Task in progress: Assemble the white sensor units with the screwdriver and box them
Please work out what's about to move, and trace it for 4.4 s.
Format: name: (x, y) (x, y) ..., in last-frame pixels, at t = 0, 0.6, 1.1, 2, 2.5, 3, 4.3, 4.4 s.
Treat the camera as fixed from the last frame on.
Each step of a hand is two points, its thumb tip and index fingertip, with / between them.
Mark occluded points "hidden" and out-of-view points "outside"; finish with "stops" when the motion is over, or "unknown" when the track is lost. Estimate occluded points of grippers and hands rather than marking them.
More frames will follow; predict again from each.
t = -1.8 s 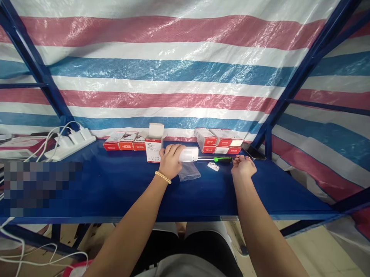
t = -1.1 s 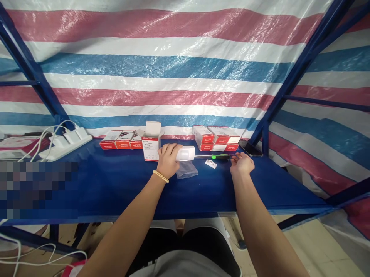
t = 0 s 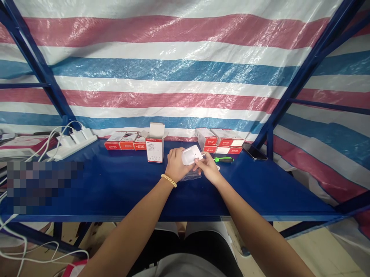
white sensor unit: (191, 155) (191, 156) (191, 156) (192, 157) (203, 152) (210, 148) (207, 149) (205, 149)
open red and white box: (155, 147) (155, 147) (155, 147) (155, 147) (155, 142) (164, 143) (178, 151) (180, 151)
left hand: (194, 161)/(185, 150) (193, 163)/(186, 154) (193, 164)/(184, 155) (194, 165)/(186, 154) (164, 144)/(144, 140) (170, 149)/(157, 136) (175, 158)/(177, 141) (176, 159)/(178, 142)
right hand: (194, 158)/(199, 155) (191, 160)/(195, 156) (192, 159)/(195, 158) (193, 159)/(196, 157) (211, 148)/(208, 150) (218, 146)/(214, 147) (213, 155)/(215, 147) (211, 156)/(214, 147)

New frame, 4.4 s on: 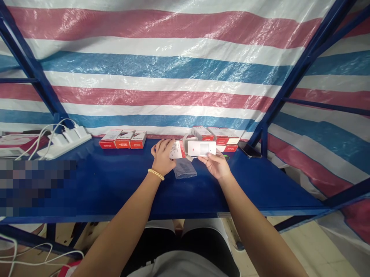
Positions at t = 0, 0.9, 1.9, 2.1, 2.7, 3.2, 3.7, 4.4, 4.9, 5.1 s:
white sensor unit: (202, 148) (195, 152) (195, 150) (192, 146) hidden hidden hidden (188, 143) (202, 142) (209, 142)
open red and white box: (176, 149) (182, 152) (183, 151) (181, 146) (173, 145) (171, 145) (172, 144) (169, 140) (166, 138) (148, 131)
left hand: (173, 157)/(174, 140) (176, 158)/(180, 144) (179, 158)/(180, 144) (177, 156)/(176, 139) (172, 156)/(169, 141) (172, 153)/(167, 140) (177, 155)/(170, 140) (174, 150)/(169, 137) (175, 150)/(166, 138) (164, 143)/(148, 138)
right hand: (207, 154)/(210, 145) (198, 156)/(201, 152) (195, 155)/(195, 157) (192, 151)/(191, 154) (180, 155)/(178, 156) (180, 152)/(179, 154) (183, 151)/(183, 154) (197, 141)/(200, 145) (211, 142)/(213, 144) (215, 145)/(217, 143)

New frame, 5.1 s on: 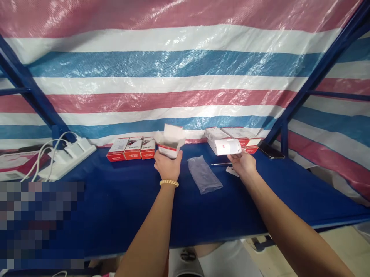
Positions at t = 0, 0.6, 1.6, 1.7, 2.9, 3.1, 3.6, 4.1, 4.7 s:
white sensor unit: (228, 146) (213, 162) (212, 162) stops
open red and white box: (169, 145) (183, 150) (183, 150) (183, 150) (183, 150) (183, 150) (177, 142) (167, 129) (167, 134)
left hand: (180, 153)/(161, 148) (212, 169)/(200, 154) (136, 163)/(114, 154) (139, 159)/(118, 152) (143, 154)/(127, 148) (148, 147)/(134, 141) (178, 151)/(162, 145) (171, 139)/(158, 136) (151, 153)/(122, 150)
right hand: (236, 149)/(238, 147) (223, 147)/(224, 152) (216, 151)/(216, 146) (216, 150)/(216, 146) (212, 153)/(215, 145) (212, 154)/(215, 145) (209, 156)/(212, 146) stops

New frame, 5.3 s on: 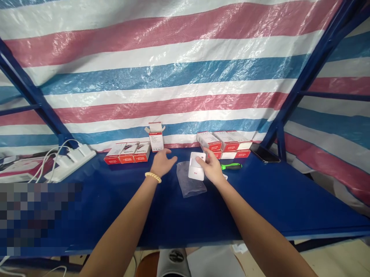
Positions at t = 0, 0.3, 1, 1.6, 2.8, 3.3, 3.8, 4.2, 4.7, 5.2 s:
white sensor unit: (197, 165) (207, 160) (197, 178) (198, 178) (200, 183) stops
open red and white box: (156, 138) (156, 138) (156, 138) (156, 138) (157, 158) (156, 156) (149, 153) (155, 143) (161, 147) hidden
left hand: (176, 157)/(172, 153) (179, 165)/(178, 160) (183, 174)/(178, 165) (175, 168)/(180, 164) (170, 169)/(150, 156) (164, 163)/(143, 153) (156, 156)/(134, 145) (161, 143)/(143, 132) (170, 160)/(155, 154) unknown
right hand: (196, 157)/(202, 147) (209, 149)/(211, 149) (189, 173)/(189, 168) (190, 176)/(190, 169) (192, 181)/(190, 172) stops

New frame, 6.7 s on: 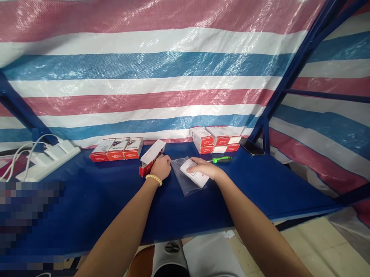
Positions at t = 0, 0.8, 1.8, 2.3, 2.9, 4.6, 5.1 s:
white sensor unit: (195, 173) (195, 173) (194, 172) (193, 173) (193, 173) (193, 171) (204, 159)
open red and white box: (151, 157) (152, 156) (149, 156) (149, 155) (150, 145) hidden (148, 134)
left hand: (168, 161)/(171, 163) (153, 157)/(142, 151) (136, 139)/(139, 150) (157, 155)/(138, 141) (160, 154)/(141, 146) unknown
right hand: (187, 171)/(186, 165) (187, 171)/(186, 164) (186, 171)/(186, 164) (186, 172)/(186, 165) (186, 172)/(186, 166) (186, 169)/(186, 163) (203, 150)/(201, 147)

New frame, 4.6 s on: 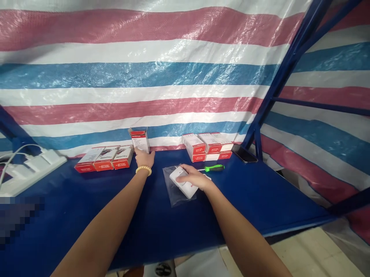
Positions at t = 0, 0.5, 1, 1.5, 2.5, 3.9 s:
white sensor unit: (184, 182) (195, 170) (190, 174) (185, 186) (185, 180) (175, 178)
clear plastic bag: (177, 191) (178, 185) (166, 171) (162, 170) (158, 166) (160, 155)
right hand: (177, 180)/(178, 173) (194, 160)/(193, 156) (193, 172)/(190, 161) (187, 185)/(181, 173) (183, 180)/(184, 164) (173, 189)/(179, 161)

